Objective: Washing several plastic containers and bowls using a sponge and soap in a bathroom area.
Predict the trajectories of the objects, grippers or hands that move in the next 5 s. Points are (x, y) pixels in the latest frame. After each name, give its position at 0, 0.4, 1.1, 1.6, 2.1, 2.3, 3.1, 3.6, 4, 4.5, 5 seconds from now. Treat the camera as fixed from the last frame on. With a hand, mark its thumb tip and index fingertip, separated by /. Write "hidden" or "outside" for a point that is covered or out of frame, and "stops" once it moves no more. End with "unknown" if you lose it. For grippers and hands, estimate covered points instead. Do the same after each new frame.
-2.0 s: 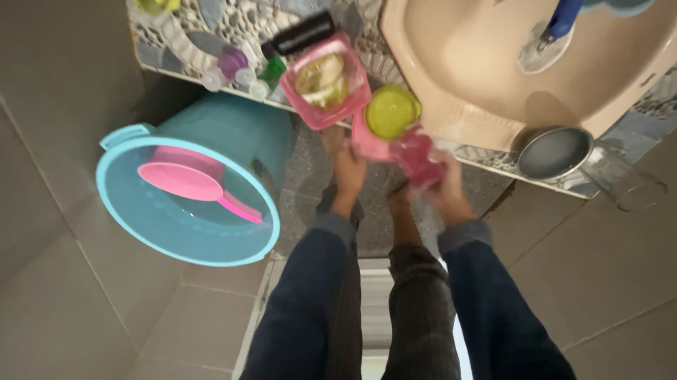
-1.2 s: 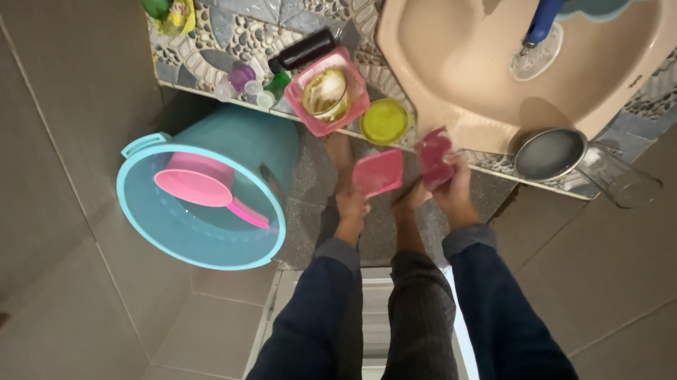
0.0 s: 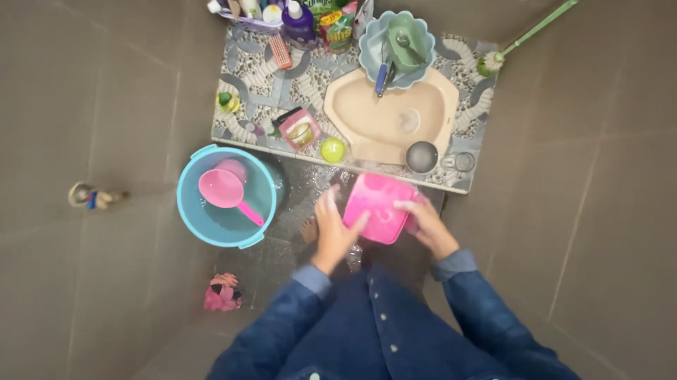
pink plastic lid: (379, 208) (388, 195) (392, 214) (389, 193) (402, 186) (399, 190) (393, 196) (395, 198) (402, 196) (419, 211) (409, 213)
dark pink soapy sponge: (417, 211) (407, 189) (377, 229) (409, 241) (404, 246) (407, 245) (440, 225) (444, 214) (455, 222) (457, 224) (466, 205)
left hand: (365, 211)/(335, 186) (391, 222)/(383, 178) (359, 196)/(391, 202) (385, 210)/(397, 181) (391, 198)/(379, 171) (391, 205)/(379, 173) (380, 231)/(385, 197) (383, 234)/(399, 204) (397, 218)/(397, 194) (403, 232)/(405, 206) (397, 234)/(401, 212)
right hand: (398, 203)/(392, 187) (399, 209)/(405, 179) (371, 244)/(373, 218) (395, 259)/(390, 238) (392, 264)/(386, 247) (398, 263)/(392, 244) (425, 223)/(425, 221) (432, 213)/(432, 208) (434, 221)/(439, 208) (441, 221)/(445, 217) (450, 199)/(452, 196)

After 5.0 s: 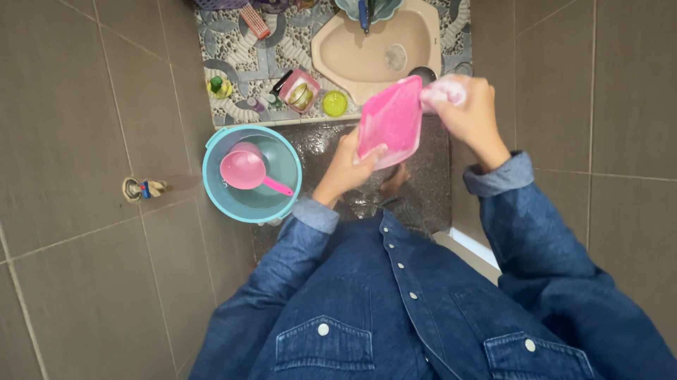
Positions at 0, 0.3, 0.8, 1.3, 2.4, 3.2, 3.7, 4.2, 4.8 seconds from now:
pink plastic lid: (390, 123) (385, 116) (391, 140) (386, 140) (405, 173) (386, 103) (399, 117) (375, 92) (386, 102)
dark pink soapy sponge: (444, 95) (442, 104) (451, 96) (444, 95) (424, 102) (451, 110) (444, 106) (431, 134) (426, 140)
left hand: (383, 149)/(383, 125) (381, 144)/(377, 119) (383, 159)/(384, 123) (379, 162)/(385, 129) (395, 177)/(420, 149) (376, 125)/(389, 93) (381, 129)/(375, 102) (366, 124)/(371, 113) (382, 133)/(385, 124)
right hand: (427, 92)/(429, 92) (426, 102)/(427, 103) (432, 108)/(436, 99) (428, 114)/(431, 97) (426, 134)/(413, 139) (428, 138)/(436, 120) (424, 117)/(428, 102) (420, 123)/(410, 120) (417, 126)/(410, 133)

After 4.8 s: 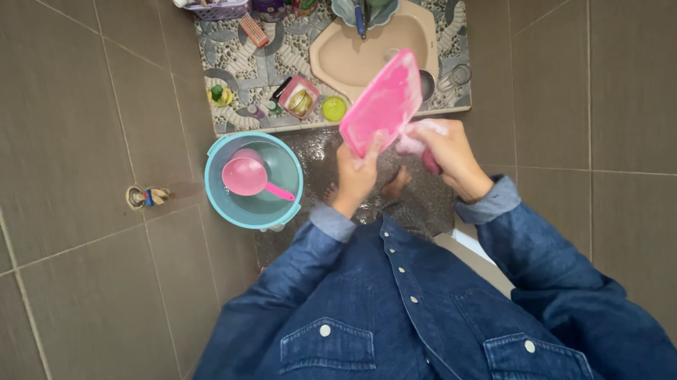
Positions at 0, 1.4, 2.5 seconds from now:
pink plastic lid: (382, 104) (374, 118) (386, 140)
dark pink soapy sponge: (422, 141) (429, 126) (431, 94)
left hand: (378, 135)/(381, 127) (372, 144)/(369, 131) (382, 163)/(383, 141)
right hand: (413, 128)/(406, 135) (418, 117)/(415, 122) (414, 107)/(423, 100)

